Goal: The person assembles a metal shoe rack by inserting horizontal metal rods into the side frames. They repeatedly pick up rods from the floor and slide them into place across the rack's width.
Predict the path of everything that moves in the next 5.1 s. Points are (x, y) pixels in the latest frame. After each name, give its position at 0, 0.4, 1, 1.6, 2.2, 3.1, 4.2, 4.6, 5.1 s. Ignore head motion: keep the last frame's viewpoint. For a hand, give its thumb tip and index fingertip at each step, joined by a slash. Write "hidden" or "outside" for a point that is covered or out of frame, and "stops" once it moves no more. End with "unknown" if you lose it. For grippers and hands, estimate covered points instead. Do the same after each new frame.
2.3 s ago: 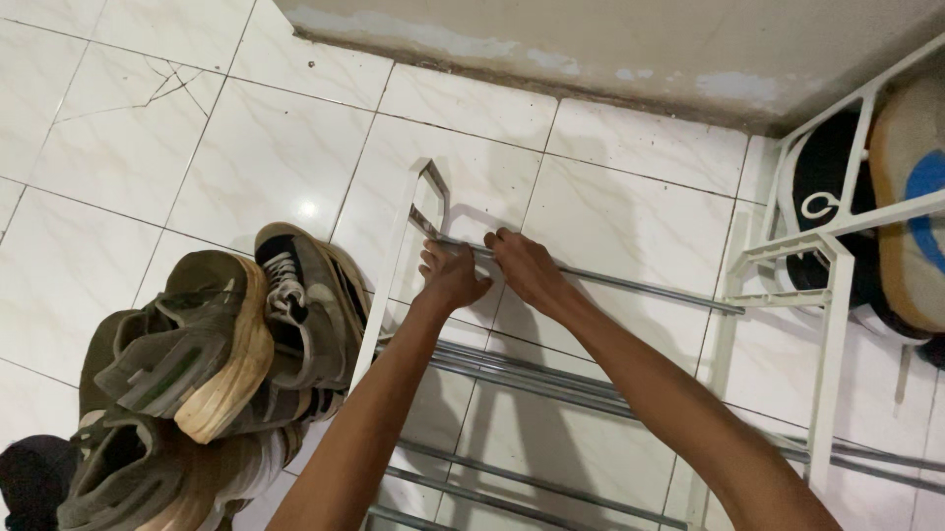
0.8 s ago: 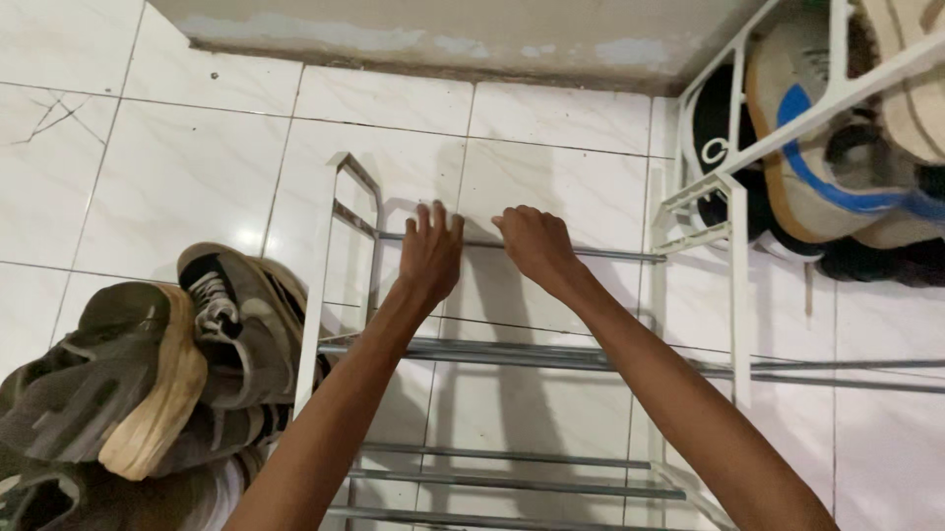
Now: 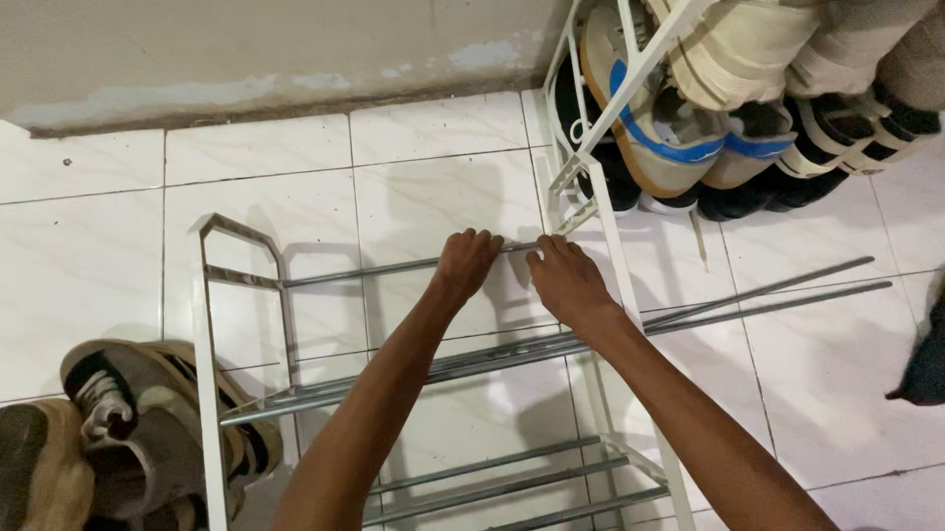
right hand: (552, 275)/(539, 261) (567, 243)/(565, 233) (576, 238)/(577, 222) (580, 238)/(579, 232) (586, 239)/(581, 232) (587, 238)/(585, 234) (583, 237)/(581, 233) (578, 245)/(576, 232) (569, 245)/(568, 241)

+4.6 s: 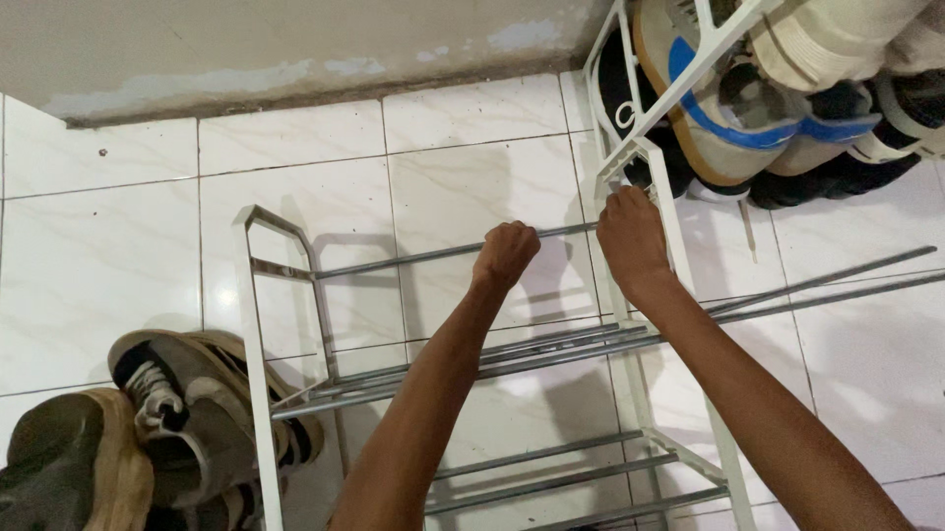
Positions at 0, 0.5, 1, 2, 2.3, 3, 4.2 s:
left hand: (508, 248)/(512, 249) (516, 247)/(520, 242) (519, 246)/(521, 244) (514, 249)/(520, 242) (517, 246)/(528, 230) (318, 282)/(300, 250) (330, 279)/(331, 270)
right hand: (626, 236)/(623, 222) (610, 235)/(609, 231) (606, 231)/(608, 228) (608, 234)/(607, 231) (608, 236)/(609, 233) (604, 244)/(609, 230) (584, 226)/(579, 217)

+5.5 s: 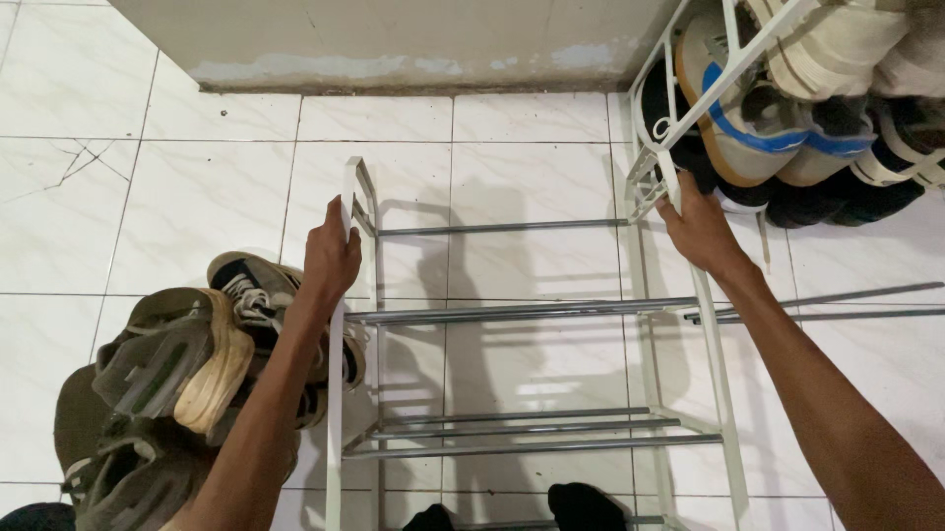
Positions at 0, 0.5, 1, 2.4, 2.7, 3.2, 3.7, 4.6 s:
left hand: (355, 233)/(339, 199) (357, 237)/(337, 199) (390, 226)/(393, 207) (472, 238)/(476, 236) (472, 242)/(471, 242) (471, 243)/(485, 228) (471, 242)/(482, 228) (480, 236)/(491, 225)
right hand: (657, 198)/(667, 168) (664, 193)/(671, 179) (596, 217)/(591, 211) (525, 226)/(527, 224) (539, 228)/(520, 223) (533, 227)/(523, 225) (533, 225)/(516, 219) (566, 208)/(565, 202)

